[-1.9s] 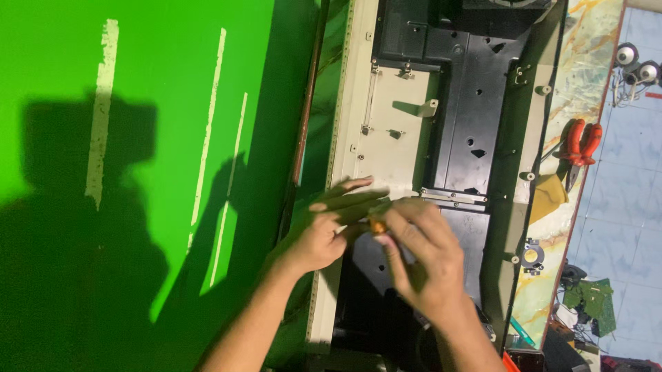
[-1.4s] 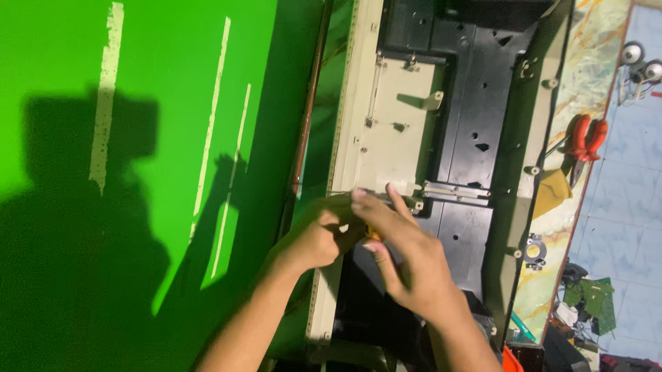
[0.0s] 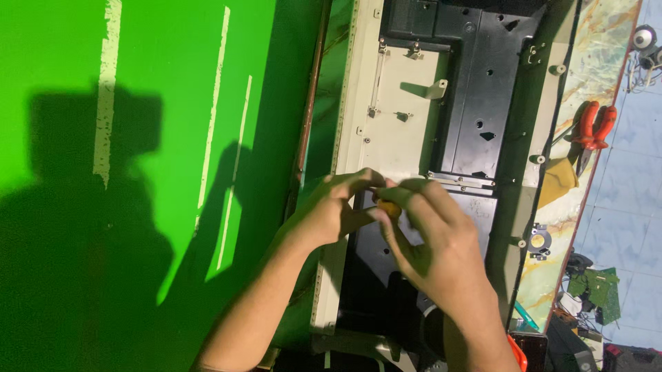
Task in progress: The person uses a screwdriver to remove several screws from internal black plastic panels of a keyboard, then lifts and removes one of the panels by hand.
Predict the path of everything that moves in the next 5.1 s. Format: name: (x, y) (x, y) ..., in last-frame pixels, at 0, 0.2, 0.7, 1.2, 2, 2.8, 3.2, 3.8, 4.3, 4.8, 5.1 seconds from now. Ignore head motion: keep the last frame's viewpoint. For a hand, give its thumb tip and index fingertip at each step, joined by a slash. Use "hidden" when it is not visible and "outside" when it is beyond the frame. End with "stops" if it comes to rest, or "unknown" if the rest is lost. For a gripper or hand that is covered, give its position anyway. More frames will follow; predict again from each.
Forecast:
orange and black screwdriver: (387, 207) (384, 202) (390, 200) (389, 199) (407, 182) (447, 246) (438, 354) outside outside outside outside
left hand: (385, 212)/(388, 186) (375, 209)/(382, 181) (375, 214)/(379, 197) (390, 205)/(392, 185) (353, 201)/(352, 178) (346, 326)/(350, 314) outside outside outside outside outside
right hand: (378, 214)/(384, 184) (369, 229)/(398, 178) (384, 230)/(383, 177) (448, 201)/(437, 174) (373, 199)/(370, 188) (371, 314)/(375, 309) outside outside outside outside outside

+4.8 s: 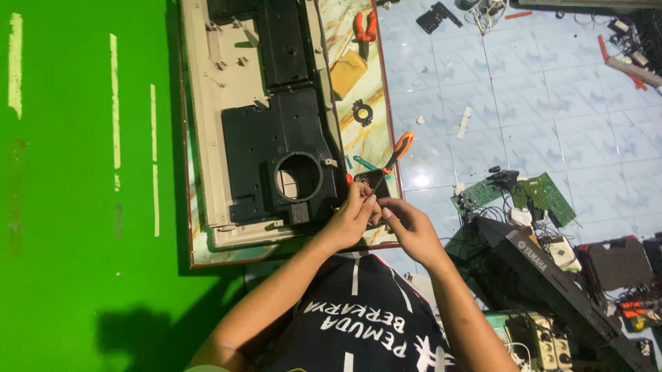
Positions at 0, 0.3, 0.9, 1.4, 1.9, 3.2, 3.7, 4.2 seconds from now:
orange and black screwdriver: (389, 168) (418, 174) (508, 147) (510, 110) (448, 46) outside (307, 23) (302, 41)
left hand: (373, 199)/(372, 197) (386, 191)/(384, 196) (461, 176)/(456, 168) (461, 143)/(456, 135) (408, 93)/(406, 84) (333, 77)/(314, 72) (305, 113)/(295, 113) (297, 132)/(288, 132)
right hand: (384, 212)/(380, 202) (394, 189)/(391, 187) (475, 169)/(470, 169) (473, 135)/(472, 134) (419, 81)/(419, 78) (330, 61)/(320, 66) (304, 91)/(298, 94) (300, 110)/(292, 114)

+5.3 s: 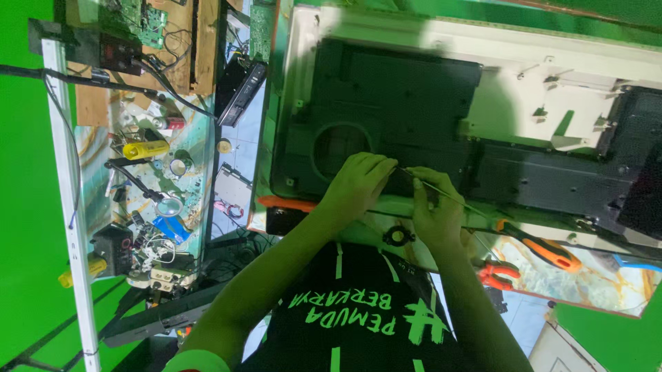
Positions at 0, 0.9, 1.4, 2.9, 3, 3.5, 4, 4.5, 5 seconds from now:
orange and black screwdriver: (501, 225) (533, 236) (525, 208) (509, 190) (508, 188) (515, 194) (512, 201) (521, 194) (541, 196)
left hand: (387, 176)/(394, 160) (453, 231)/(453, 201) (456, 204)/(458, 174) (509, 200)/(521, 184) (500, 199)/(515, 183) (490, 195)/(500, 177) (487, 198)/(496, 181) (495, 197)/(508, 173) (519, 199)/(528, 181)
right hand: (417, 181)/(416, 173) (477, 216)/(476, 208) (481, 189)/(479, 183) (531, 191)/(528, 174) (555, 211)/(561, 188) (530, 212)/(535, 197) (528, 218)/(533, 184) (523, 203)/(541, 170) (545, 214)/(564, 199)

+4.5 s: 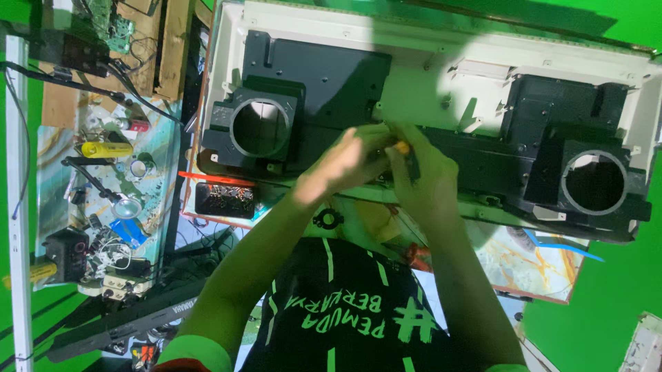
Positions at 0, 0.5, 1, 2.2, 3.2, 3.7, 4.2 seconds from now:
orange and black screwdriver: (400, 149) (407, 142) (400, 151) (409, 142) (413, 133) (438, 122) (398, 112)
left hand: (389, 159)/(399, 137) (401, 155)/(408, 138) (388, 159)/(405, 138) (396, 149)/(407, 134) (385, 154)/(390, 131) (381, 173)/(380, 162) (371, 192)/(375, 188)
right hand: (390, 149)/(400, 117) (396, 148)/(408, 133) (390, 161)/(386, 133) (397, 148)/(411, 107) (392, 155)/(391, 147) (391, 161)/(394, 157) (376, 189)/(376, 184)

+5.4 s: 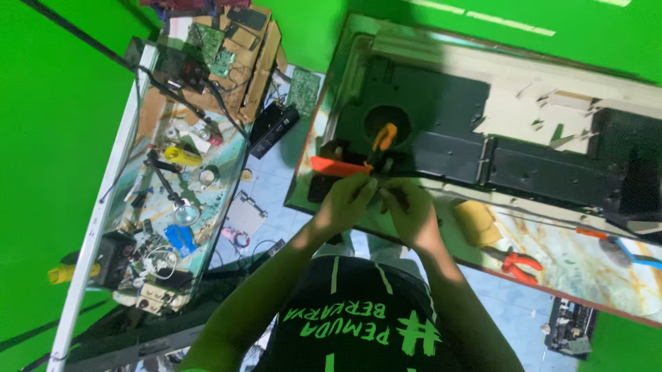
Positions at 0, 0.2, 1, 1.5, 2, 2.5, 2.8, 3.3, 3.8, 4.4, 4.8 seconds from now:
orange and black screwdriver: (374, 156) (330, 152) (417, 167) (531, 181) (584, 161) (548, 146) (540, 146) (519, 142) (543, 111) (562, 100) (554, 102)
left hand: (370, 183)/(377, 192) (327, 180)/(327, 170) (378, 186)/(387, 170) (446, 181)/(456, 166) (489, 154)/(491, 141) (482, 148)/(479, 131) (483, 146)/(481, 131) (504, 130)/(501, 114) (537, 121)/(543, 102) (540, 120)/(556, 99) (529, 116)/(544, 98)
right hand: (384, 194)/(383, 188) (360, 195)/(361, 186) (378, 195)/(381, 190) (466, 180)/(463, 176) (512, 154)/(514, 149) (501, 138)/(500, 134) (501, 135)/(499, 130) (493, 141)/(490, 135) (545, 132)/(542, 123) (575, 93)/(581, 83) (569, 99)/(572, 81)

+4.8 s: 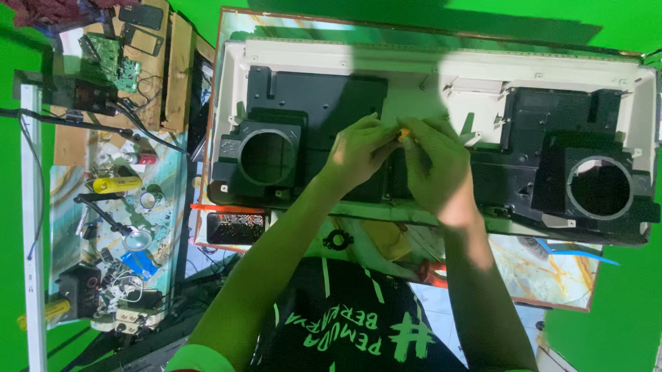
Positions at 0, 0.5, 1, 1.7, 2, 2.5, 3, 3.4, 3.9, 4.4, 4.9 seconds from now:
orange and black screwdriver: (403, 134) (422, 127) (413, 134) (409, 138) (413, 137) (404, 129) (411, 133) (417, 137) (413, 136) stops
left hand: (393, 143)/(402, 123) (404, 141)/(414, 128) (409, 143)/(408, 125) (400, 150)/(409, 128) (403, 146)/(413, 127) (401, 143)/(403, 124) (405, 141)/(412, 118) (402, 146)/(418, 122) (400, 151)/(415, 126) (401, 153)/(418, 129) (399, 146)/(418, 121)
right hand: (407, 139)/(406, 119) (413, 127)/(425, 116) (415, 139)/(413, 112) (398, 136)/(413, 121) (416, 143)/(412, 112) (386, 149)/(411, 109) (420, 146)/(410, 112) (398, 139)/(432, 94) (402, 135)/(422, 112) (398, 150)/(413, 108) (403, 144)/(408, 98)

